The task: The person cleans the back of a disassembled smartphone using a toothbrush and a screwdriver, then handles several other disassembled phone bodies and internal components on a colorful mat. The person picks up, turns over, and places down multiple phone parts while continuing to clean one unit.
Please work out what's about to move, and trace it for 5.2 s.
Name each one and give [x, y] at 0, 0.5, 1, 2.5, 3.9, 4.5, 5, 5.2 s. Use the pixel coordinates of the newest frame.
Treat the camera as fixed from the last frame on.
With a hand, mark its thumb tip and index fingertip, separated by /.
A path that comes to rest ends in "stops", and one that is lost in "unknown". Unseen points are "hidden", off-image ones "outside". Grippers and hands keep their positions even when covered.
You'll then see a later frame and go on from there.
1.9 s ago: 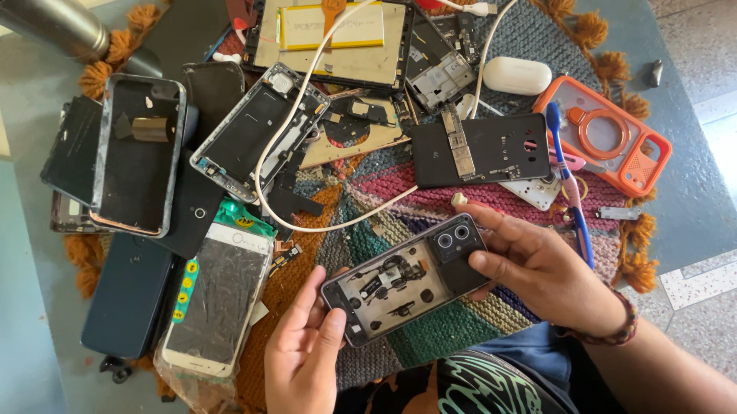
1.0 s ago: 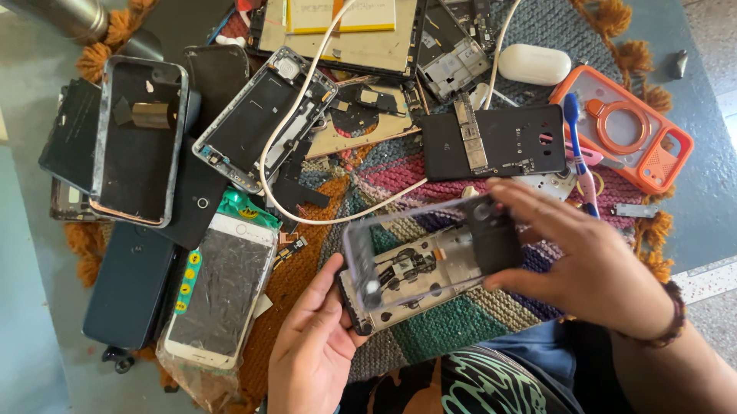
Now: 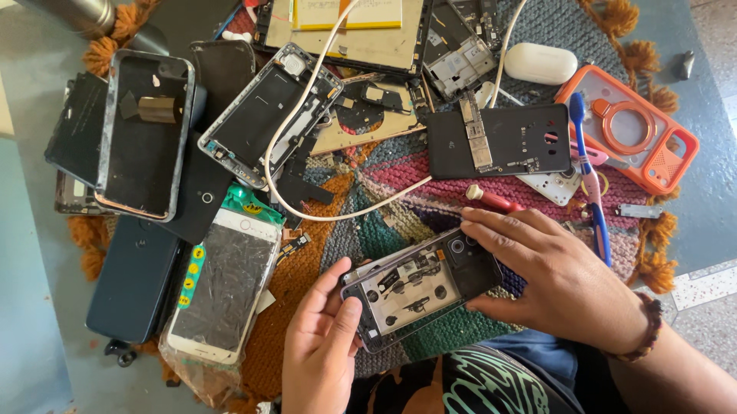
phone with see-through back cover: [420, 286] [422, 285] [425, 288] [426, 344] [448, 276] [439, 274] stops
left hand: [353, 303]/[348, 265] [345, 296]/[350, 263] [344, 296]/[350, 265] [388, 318]/[402, 300] [347, 313]/[301, 267] [247, 280]/[198, 249] [282, 182]/[226, 111] [269, 176]/[224, 107]
right hand: [471, 310]/[466, 220] [475, 309]/[468, 219] [474, 311]/[469, 224] [470, 306]/[449, 297] [497, 279]/[502, 214] [496, 261]/[500, 227] [491, 255]/[495, 232] [490, 255]/[493, 233]

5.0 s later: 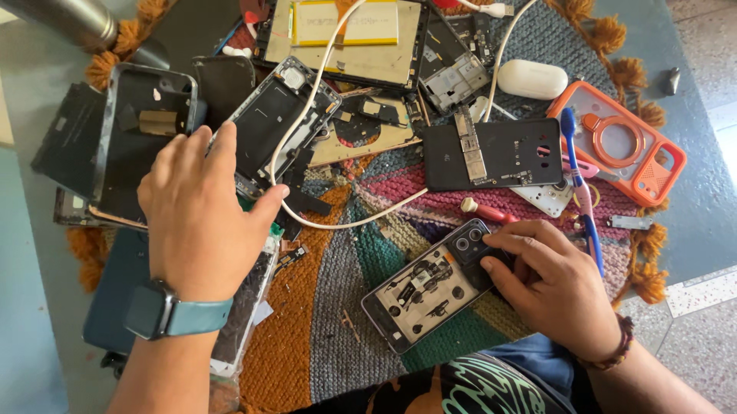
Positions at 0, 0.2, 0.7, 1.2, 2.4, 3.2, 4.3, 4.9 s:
phone with see-through back cover: [434, 285] [433, 286] [434, 287] [436, 277] [389, 223] stops
black phone chassis with silver rim: [274, 124] [270, 123] [226, 142] [315, 352] [419, 323] [415, 286] stops
white phone midframe: [545, 197] [545, 197] [525, 6] [546, 205] [546, 205] [515, 179] [512, 142] [587, 125]
black phone back cover: [493, 154] [493, 154] [493, 154] [493, 154] [483, 148] [475, 110] stops
pink utility knife: [580, 168] [580, 168] [580, 168] [580, 168] [580, 168] [580, 168] [580, 168] [552, 143]
narrow circuit board with metal shields: [470, 146] [470, 146] [470, 146] [470, 146] [460, 139] [425, 46] stops
left hand: [281, 194]/[226, 125] [267, 187]/[224, 121] [183, 177]/[166, 153] [254, 365]/[262, 332] [401, 343]/[389, 306] [420, 339]/[390, 281] stops
right hand: [487, 266]/[490, 242] [487, 265]/[489, 243] [486, 265]/[489, 239] [463, 309]/[444, 231] [502, 188]/[495, 113] [514, 203]/[523, 138] [552, 168]/[551, 164] [639, 123]/[636, 115]

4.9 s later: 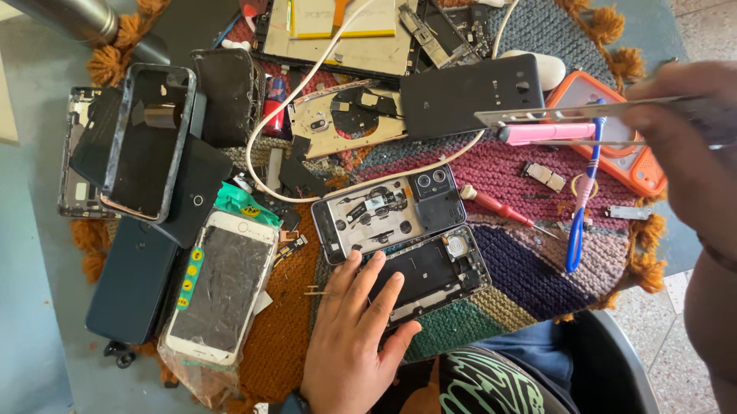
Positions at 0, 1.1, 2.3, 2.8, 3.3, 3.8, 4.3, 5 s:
black phone chassis with silver rim: [420, 276] [417, 275] [412, 279] [418, 298] [421, 289] [420, 286] [431, 294] [450, 316]
white phone midframe: [587, 113] [429, 286] [416, 285] [426, 304] [430, 294] [428, 291] [439, 297] [455, 309]
pink utility knife: [553, 133] [439, 108] stops
left hand: [418, 329]/[397, 274] [415, 335]/[360, 262] [396, 343]/[366, 275] [404, 355]/[363, 299] [381, 336]/[340, 272] [382, 331]/[354, 274] [409, 336]/[371, 275] [409, 334]/[409, 309]
right hand: [640, 111]/[637, 104] [509, 320]/[494, 304] [477, 297]/[476, 279] [500, 261]/[479, 227] [504, 269]/[486, 251] [485, 291]/[472, 255] [465, 323]/[468, 254] [482, 295]/[486, 284]

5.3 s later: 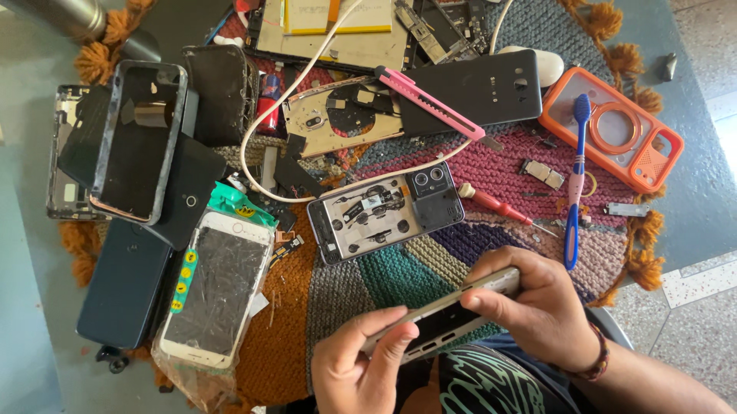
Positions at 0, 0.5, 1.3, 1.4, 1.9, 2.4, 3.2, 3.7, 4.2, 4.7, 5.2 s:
black phone chassis with silver rim: [441, 321] [434, 295] [418, 273] [417, 274] [411, 278] [414, 271] [416, 272] [416, 272] hidden hidden hidden
white phone midframe: [443, 315] [441, 299] [429, 279] [429, 279] [420, 283] [422, 277] [424, 277] [424, 277] hidden hidden hidden
black phone back cover: [471, 92] [471, 92] [471, 92] [471, 92] [471, 92] [471, 92] [471, 92] [480, 85] [422, 285] [422, 280] [418, 279]
pink utility knife: [433, 105] [433, 105] [433, 105] [433, 105] [433, 105] [433, 105] [498, 37] [500, 22] stops
left hand: [411, 324]/[406, 312] [409, 329]/[390, 294] [407, 329]/[407, 309] [407, 328]/[406, 308] [407, 327]/[408, 308] [411, 331]/[414, 315] [417, 325]/[415, 307] [418, 332]/[407, 298] [420, 347]/[383, 280] [412, 336]/[397, 295] [411, 328]/[394, 294]
right hand: [472, 300]/[476, 287] [472, 330]/[478, 242] [479, 282]/[463, 223] [481, 293]/[473, 235] [451, 323]/[436, 302] [472, 267]/[469, 240] [556, 64]/[560, 55] [513, 133]/[504, 55] [472, 319]/[451, 258] [481, 316]/[465, 258] [469, 301]/[464, 259]

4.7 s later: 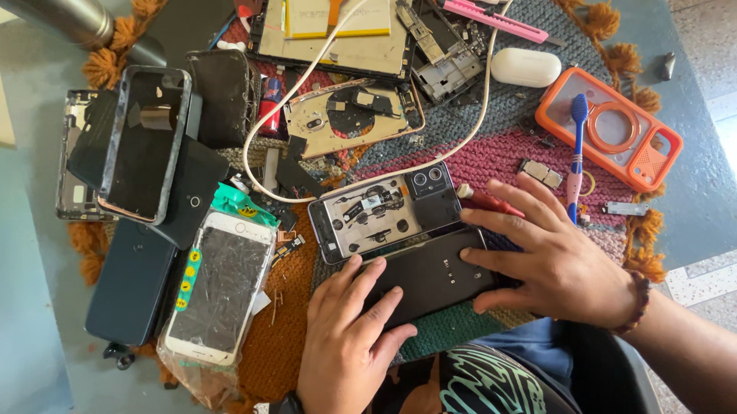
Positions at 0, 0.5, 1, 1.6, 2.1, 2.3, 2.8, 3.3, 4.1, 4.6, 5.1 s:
black phone back cover: [421, 278] [418, 277] [424, 282] [423, 291] [427, 303] [430, 304] [426, 304] [426, 297] [425, 295] [434, 287] [434, 288]
blue and pink toothbrush: [575, 181] [575, 181] [575, 181] [575, 181] [575, 181] [575, 181] [575, 181] [575, 181] [575, 181] [575, 181] [613, 163]
left hand: [413, 334]/[397, 294] [411, 326]/[394, 293] [402, 322]/[390, 290] [414, 324]/[378, 263] [388, 308]/[388, 278] [378, 304]/[382, 276] [364, 306]/[368, 272] [410, 332]/[392, 272] [408, 355]/[380, 301] [418, 341]/[398, 288] [417, 339]/[396, 289]
right hand: [481, 314]/[464, 257] [469, 299]/[464, 257] [471, 306]/[463, 261] [450, 318]/[434, 251] [450, 291]/[438, 264] [451, 288]/[440, 264] [449, 290]/[438, 259] [447, 290]/[436, 254] [444, 283]/[441, 256] [558, 180]/[583, 152] [576, 176]/[586, 152]

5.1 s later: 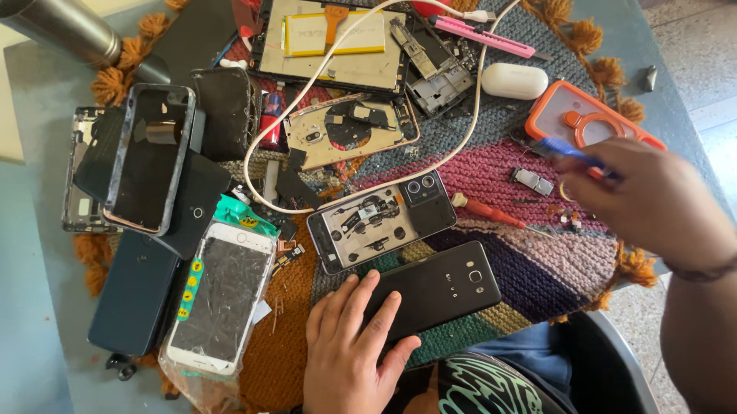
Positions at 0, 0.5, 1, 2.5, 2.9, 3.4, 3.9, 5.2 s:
phone with see-through back cover: [381, 222] [381, 222] [381, 222] [377, 227] [434, 284] [431, 294] [601, 35] [566, 45]
blue and pink toothbrush: [599, 168] [575, 155] [397, 134] [438, 202] [505, 263] [491, 290] [665, 38] [405, 160]
small red screwdriver: [493, 214] [493, 214] [493, 214] [451, 207] [521, 266] [492, 298] [654, 71] hidden
small silver metal module: [532, 182] [530, 161] [387, 143] hidden hidden hidden hidden hidden
gold phone housing with black parts: [351, 131] [351, 131] [351, 131] [351, 131] [351, 131] [351, 131] [351, 131] [354, 146]
left hand: [415, 344]/[393, 294] [415, 343]/[393, 293] [416, 345]/[393, 296] [413, 347]/[396, 301] [413, 344]/[356, 282] [413, 346]/[372, 280] [404, 330]/[378, 282] [401, 330]/[384, 290]
right hand: [565, 181]/[574, 158] [532, 182]/[542, 144] [393, 156]/[389, 132] [441, 244]/[425, 188] [495, 305]/[482, 250] [476, 321]/[450, 242] [588, 96]/[647, 60] [395, 176]/[390, 150]

